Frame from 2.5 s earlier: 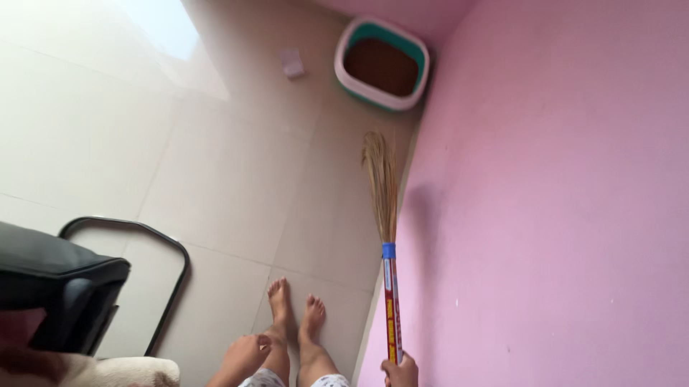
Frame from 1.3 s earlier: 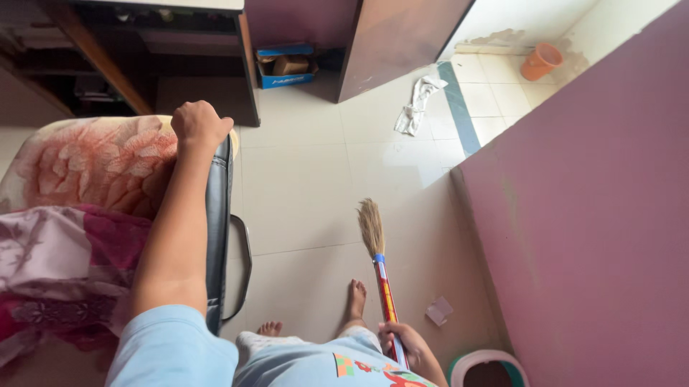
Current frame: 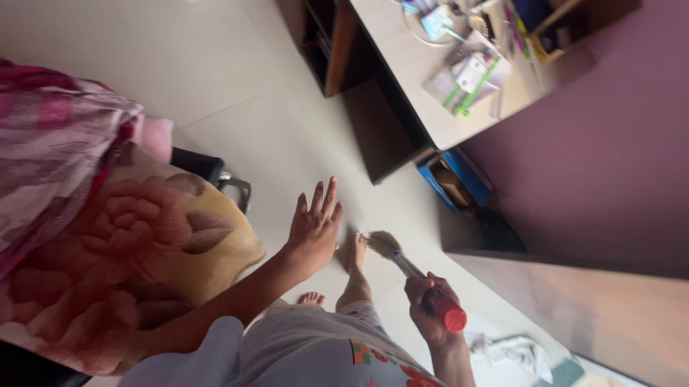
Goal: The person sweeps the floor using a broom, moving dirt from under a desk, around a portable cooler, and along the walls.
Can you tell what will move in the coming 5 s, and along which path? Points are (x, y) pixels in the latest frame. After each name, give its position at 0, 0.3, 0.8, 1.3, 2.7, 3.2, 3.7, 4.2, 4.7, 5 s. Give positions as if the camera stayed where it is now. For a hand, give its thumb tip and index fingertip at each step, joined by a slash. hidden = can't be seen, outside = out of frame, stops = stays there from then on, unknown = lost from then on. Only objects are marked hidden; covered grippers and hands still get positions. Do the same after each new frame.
grass broom with red handle: (401, 259) (389, 169) outside outside outside outside outside outside outside outside
left hand: (337, 244)/(337, 201) (325, 168)/(303, 137) (194, 104)/(167, 96) outside outside outside outside outside outside outside
right hand: (429, 271)/(413, 271) (395, 159)/(388, 165) outside outside outside outside outside outside outside outside

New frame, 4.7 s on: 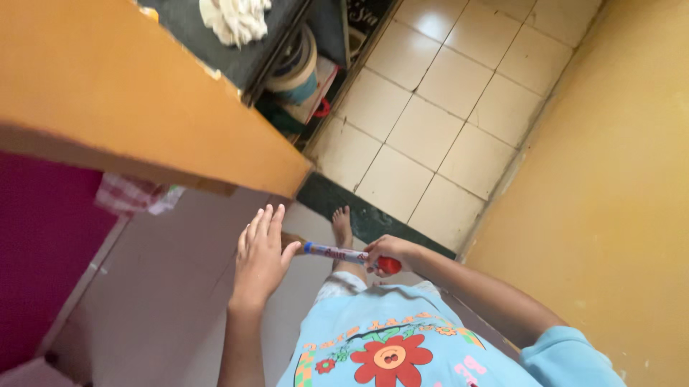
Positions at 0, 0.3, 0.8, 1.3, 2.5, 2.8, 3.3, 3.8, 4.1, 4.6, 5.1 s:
grass broom with red handle: (312, 248) (369, 157) (461, 71) (417, 64) outside outside outside outside outside outside outside
left hand: (299, 242)/(279, 203) (281, 147)/(268, 100) outside outside outside outside outside outside outside outside outside
right hand: (369, 261)/(359, 254) (407, 198)/(410, 186) (467, 149)/(474, 133) (468, 96)/(465, 87) outside outside outside outside outside outside outside

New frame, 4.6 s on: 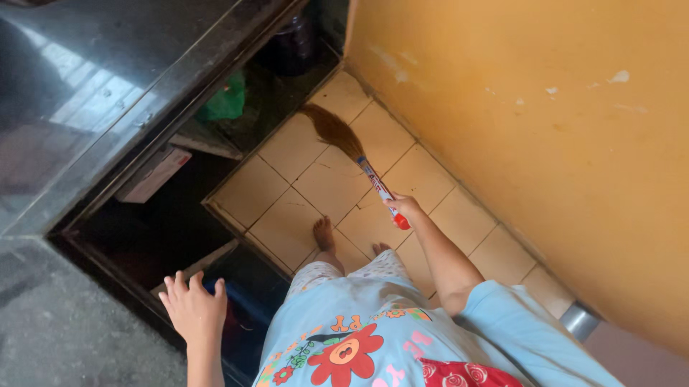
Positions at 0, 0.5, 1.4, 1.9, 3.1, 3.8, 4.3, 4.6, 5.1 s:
grass broom with red handle: (363, 162) (369, 146) (359, 190) (447, 255) (466, 325) (531, 340) outside outside outside
left hand: (218, 280)/(196, 272) (273, 259)/(271, 248) (299, 224)/(297, 215) (307, 262)/(301, 253) (397, 275)/(395, 265) (405, 285)/(404, 281) (486, 330)/(485, 320) (500, 357)/(497, 346) (529, 336)/(521, 325)
right hand: (383, 201)/(385, 190) (368, 193)/(371, 186) (367, 260)/(375, 242) (434, 312)/(442, 302) outside/(464, 378) outside outside outside outside

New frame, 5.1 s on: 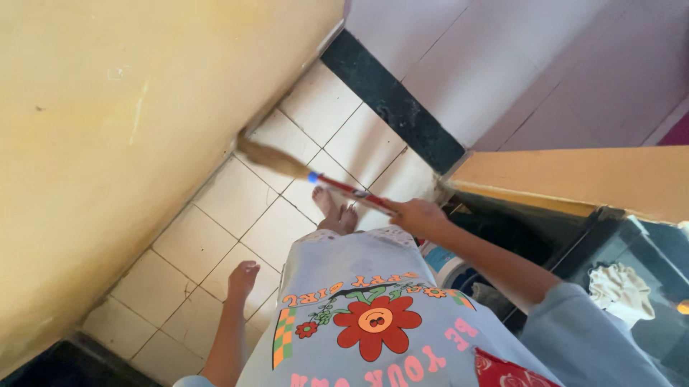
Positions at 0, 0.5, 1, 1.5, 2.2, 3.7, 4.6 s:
grass broom with red handle: (314, 177) (327, 145) (423, 69) (389, 195) (453, 52) (479, 53) outside
left hand: (262, 260)/(258, 257) (271, 235)/(267, 231) (347, 245)/(340, 242) (377, 239)/(368, 237) (386, 226)/(379, 226) (457, 99)/(446, 103) (513, 21)/(500, 33)
right hand: (390, 223)/(383, 201) (376, 180)/(374, 166) (475, 123)/(475, 108) (420, 172)/(413, 169) (511, 83)/(505, 78) (525, 29)/(514, 35) outside

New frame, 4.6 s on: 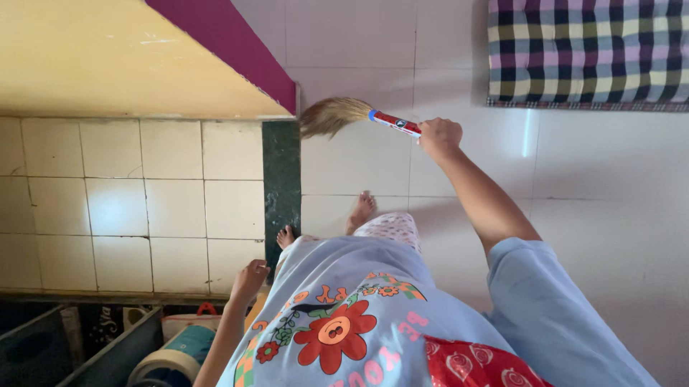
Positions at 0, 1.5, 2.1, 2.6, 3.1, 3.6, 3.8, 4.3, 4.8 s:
grass broom with red handle: (374, 115) (340, 75) (346, 52) (286, 149) (233, 283) (303, 159) (325, 125) (293, 299) (358, 207)
left hand: (270, 265)/(265, 261) (265, 175)/(266, 163) (266, 104)/(270, 96) (248, 102)/(260, 97) (237, 132)/(248, 130) (258, 119)/(268, 118) (270, 107)/(279, 107) (310, 131)/(315, 130) (301, 108)/(302, 107)
right hand: (421, 142)/(421, 134) (380, 146)/(385, 128) (339, 119)/(346, 118) (249, 216)/(265, 209) (193, 262)/(193, 262) (242, 165)/(255, 173) (264, 162)/(288, 164) (268, 257)/(265, 259) (287, 200)/(307, 215)

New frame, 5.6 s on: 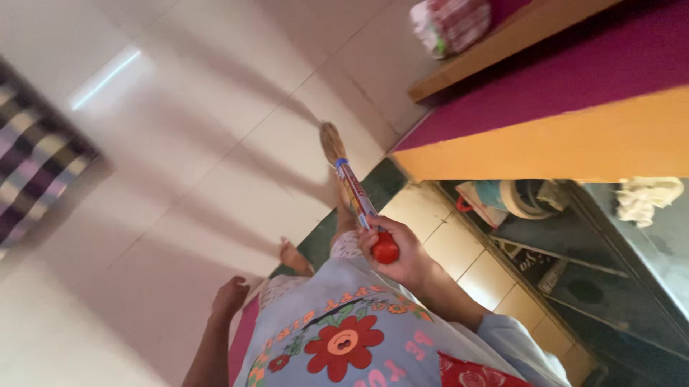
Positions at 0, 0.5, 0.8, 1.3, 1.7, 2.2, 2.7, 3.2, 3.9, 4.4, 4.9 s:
grass broom with red handle: (342, 164) (477, 83) (475, 71) (393, 122) (255, 184) (178, 270) (361, 59) (386, 64) (323, 16) outside outside
left hand: (250, 282)/(243, 277) (299, 177)/(291, 168) (296, 210)/(289, 204) (280, 260)/(273, 256) (244, 319)/(239, 318) (237, 312)/(232, 306) (249, 252)/(242, 249) (272, 201)/(265, 199) (270, 110)/(264, 108) (245, 112)/(239, 114) (254, 82)/(250, 86)
right hand: (374, 218)/(367, 229) (438, 128)/(442, 126) (437, 115)/(456, 110) (376, 164)/(381, 152) (302, 236)/(297, 210) (270, 257)/(247, 238) (361, 135)/(369, 127) (369, 114)/(377, 102) (402, 84)/(391, 60) (397, 25)/(400, 18) (340, 28)/(330, 13)

